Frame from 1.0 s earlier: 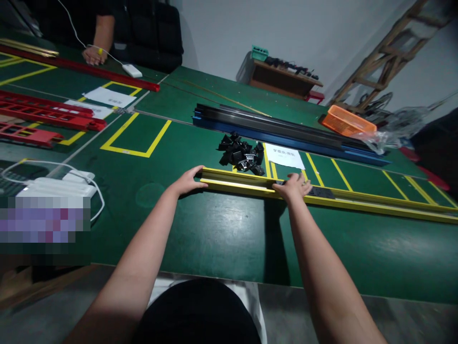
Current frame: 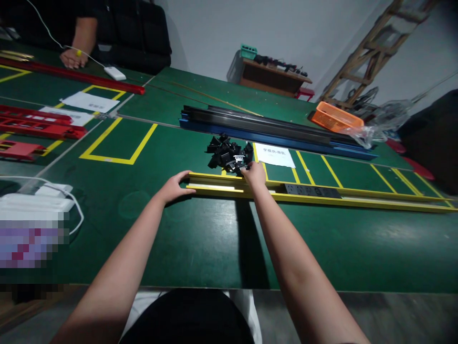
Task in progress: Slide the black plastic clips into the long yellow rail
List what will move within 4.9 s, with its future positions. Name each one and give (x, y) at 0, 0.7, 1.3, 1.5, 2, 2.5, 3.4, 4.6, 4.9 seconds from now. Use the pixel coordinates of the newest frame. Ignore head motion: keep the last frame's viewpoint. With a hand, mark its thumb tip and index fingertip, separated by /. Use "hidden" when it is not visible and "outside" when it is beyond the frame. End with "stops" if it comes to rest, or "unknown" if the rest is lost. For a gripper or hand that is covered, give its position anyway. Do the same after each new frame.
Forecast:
black plastic clip: hidden (223, 168) (210, 160) (202, 162) (169, 167) (182, 179) stops
left hand: (194, 192)/(192, 172) (193, 173)/(188, 165) (203, 160)/(205, 158) (205, 163)/(201, 157) (166, 164)/(168, 161) (182, 170)/(184, 174) (186, 175)/(184, 177) (187, 175)/(186, 177) (181, 172)/(184, 171)

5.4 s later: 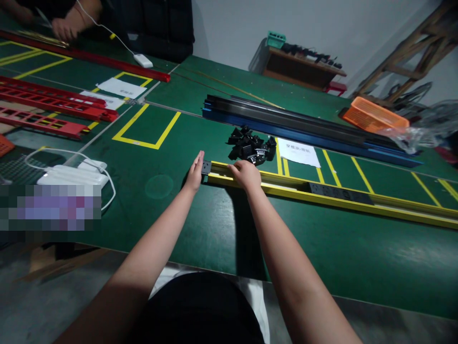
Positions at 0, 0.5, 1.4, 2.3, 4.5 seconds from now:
black plastic clip: (206, 168) (206, 168) (204, 168) (207, 167) (303, 184)
left hand: (200, 157)/(203, 150) (200, 157)/(204, 148) (200, 158)/(201, 147) (196, 160)/(197, 155) (216, 183)/(215, 161)
right hand: (230, 165)/(234, 170) (229, 165)/(234, 170) (228, 166)/(234, 170) (228, 166)/(234, 170) (293, 172)/(302, 167)

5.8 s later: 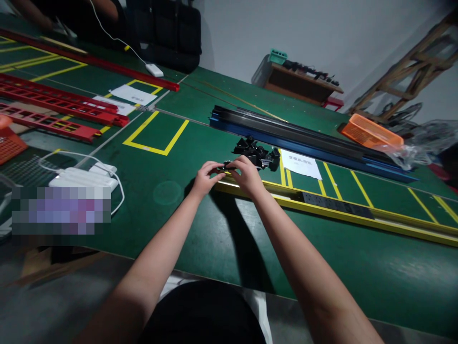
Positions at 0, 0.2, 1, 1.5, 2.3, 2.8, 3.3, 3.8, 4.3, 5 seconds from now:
black plastic clip with ring marking: (222, 167) (220, 169) (221, 171) (220, 172) (214, 164) (214, 170) (213, 171) (214, 173) stops
left hand: (223, 174)/(223, 167) (221, 173)/(220, 170) (221, 175)/(222, 173) (219, 175)/(221, 170) (215, 169)/(210, 160) (213, 169)/(209, 166) (215, 173)/(209, 169) (215, 172)/(216, 170) (215, 172)/(215, 173) (214, 171)/(216, 175)
right hand: (231, 170)/(226, 168) (227, 172)/(222, 171) (229, 173)/(223, 172) (229, 172)/(221, 170) (252, 174)/(249, 166) (254, 174)/(252, 175) stops

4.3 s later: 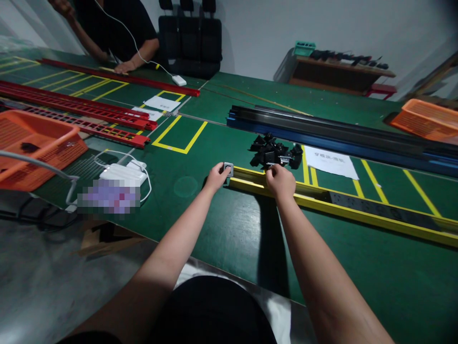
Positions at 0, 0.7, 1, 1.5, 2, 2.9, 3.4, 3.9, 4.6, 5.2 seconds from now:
left hand: (230, 168)/(230, 169) (229, 167)/(231, 171) (226, 165)/(229, 169) (222, 160)/(231, 171) (227, 163)/(232, 172) (226, 163)/(231, 171) (227, 163)/(232, 172) (227, 163)/(232, 172) stops

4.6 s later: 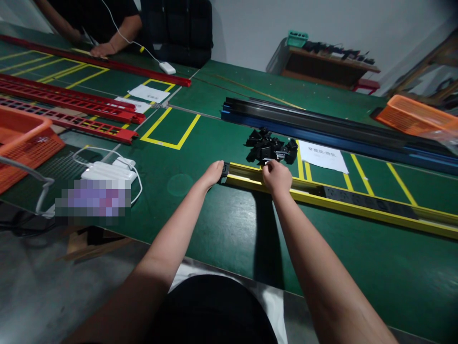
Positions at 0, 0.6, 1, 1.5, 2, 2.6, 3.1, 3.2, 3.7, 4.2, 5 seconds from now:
black plastic clip with ring marking: (225, 170) (226, 169) (226, 167) (227, 169) (226, 169) (226, 170) (227, 170) (227, 170) (226, 170) (235, 170) (301, 183)
left hand: (224, 160)/(228, 169) (226, 163)/(227, 162) (232, 169)/(228, 165) (227, 162)/(228, 163) (228, 163)/(229, 162) (226, 163)/(228, 163) (227, 164)/(230, 164) (227, 164)/(230, 163) (220, 156)/(217, 147) (240, 181)/(237, 155) (234, 184)/(234, 162)
right hand: (267, 166)/(267, 167) (267, 166)/(267, 167) (268, 166)/(268, 167) (268, 167)/(268, 168) (268, 167)/(268, 168) (268, 166)/(268, 168) (255, 170)/(257, 172) (254, 169)/(257, 172) (254, 168)/(258, 172) (254, 168)/(259, 173) (282, 182)/(300, 172)

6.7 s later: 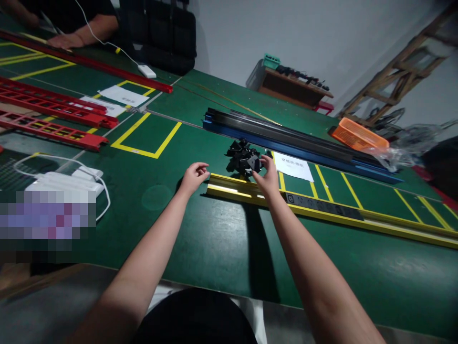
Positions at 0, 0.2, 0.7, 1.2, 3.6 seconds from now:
black plastic clip: (255, 165) (239, 167) (206, 169) (204, 174) hidden
right hand: (254, 172)/(261, 157) (240, 176)/(245, 158) (230, 180)/(229, 162) (254, 181)/(251, 170) (249, 179)/(247, 179)

